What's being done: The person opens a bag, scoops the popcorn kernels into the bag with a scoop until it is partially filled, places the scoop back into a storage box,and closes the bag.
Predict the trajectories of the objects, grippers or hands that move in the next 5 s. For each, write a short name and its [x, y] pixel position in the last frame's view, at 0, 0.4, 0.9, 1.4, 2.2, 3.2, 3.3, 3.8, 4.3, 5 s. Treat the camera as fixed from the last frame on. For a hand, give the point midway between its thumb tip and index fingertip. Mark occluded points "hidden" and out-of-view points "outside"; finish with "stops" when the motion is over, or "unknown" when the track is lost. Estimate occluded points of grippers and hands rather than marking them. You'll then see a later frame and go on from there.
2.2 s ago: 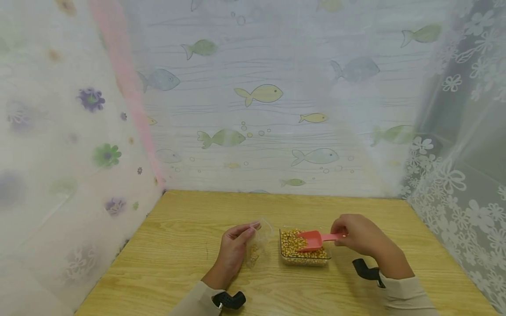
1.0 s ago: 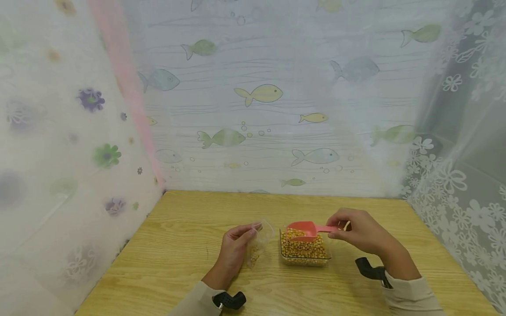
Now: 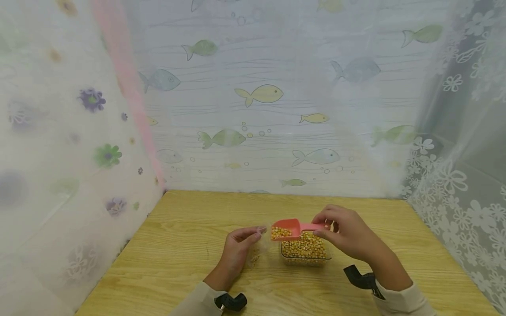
pink plastic scoop: [293, 229] [290, 230] [290, 231] [290, 231] [291, 231] [294, 235] [296, 235] [308, 233] [321, 236] [326, 235]
right hand: [310, 230] [307, 231] [307, 230] [307, 230] [306, 230] [311, 237] [312, 236] [325, 235] [337, 238] [339, 236]

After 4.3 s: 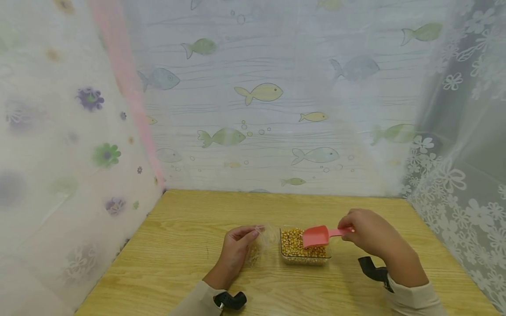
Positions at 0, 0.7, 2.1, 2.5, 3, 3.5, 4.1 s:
pink plastic scoop: [321, 235] [326, 234] [312, 236] [309, 236] [309, 236] [315, 236] [316, 234]
right hand: [337, 237] [339, 235] [324, 235] [321, 237] [321, 237] [327, 236] [330, 233]

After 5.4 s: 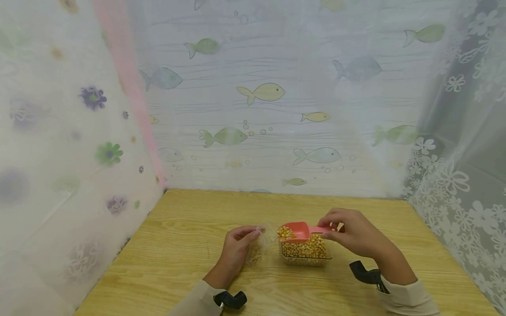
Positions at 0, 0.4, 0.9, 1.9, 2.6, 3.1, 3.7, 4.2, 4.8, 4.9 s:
pink plastic scoop: [302, 231] [295, 231] [289, 231] [287, 231] [285, 230] [294, 224] [318, 230] [328, 235] [328, 239] [327, 239]
right hand: [317, 233] [310, 233] [303, 233] [303, 232] [300, 232] [312, 226] [334, 233] [341, 234] stops

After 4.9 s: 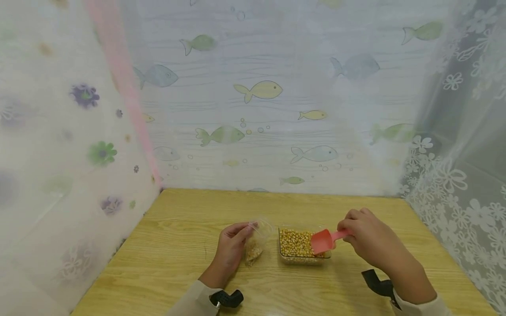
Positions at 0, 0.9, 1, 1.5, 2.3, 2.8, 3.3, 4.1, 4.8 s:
pink plastic scoop: [327, 240] [320, 242] [320, 242] [318, 244] [316, 245] [314, 245] [311, 244] [306, 243] [306, 242]
right hand: [338, 237] [334, 242] [334, 244] [331, 246] [329, 247] [326, 248] [322, 248] [317, 246] [317, 244]

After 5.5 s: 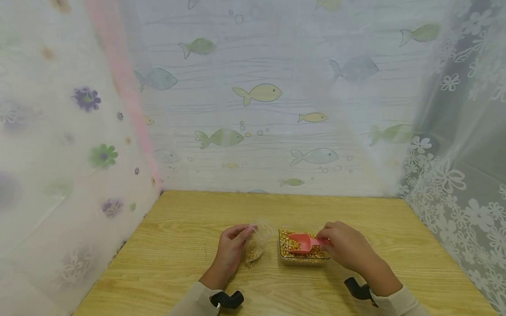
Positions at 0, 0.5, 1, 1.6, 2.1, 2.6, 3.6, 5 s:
pink plastic scoop: [305, 243] [307, 243] [311, 239] [312, 235] [310, 229] [303, 226] [289, 223] [285, 222]
right hand: [316, 245] [317, 244] [322, 242] [324, 240] [322, 234] [317, 229] [303, 226] [298, 222]

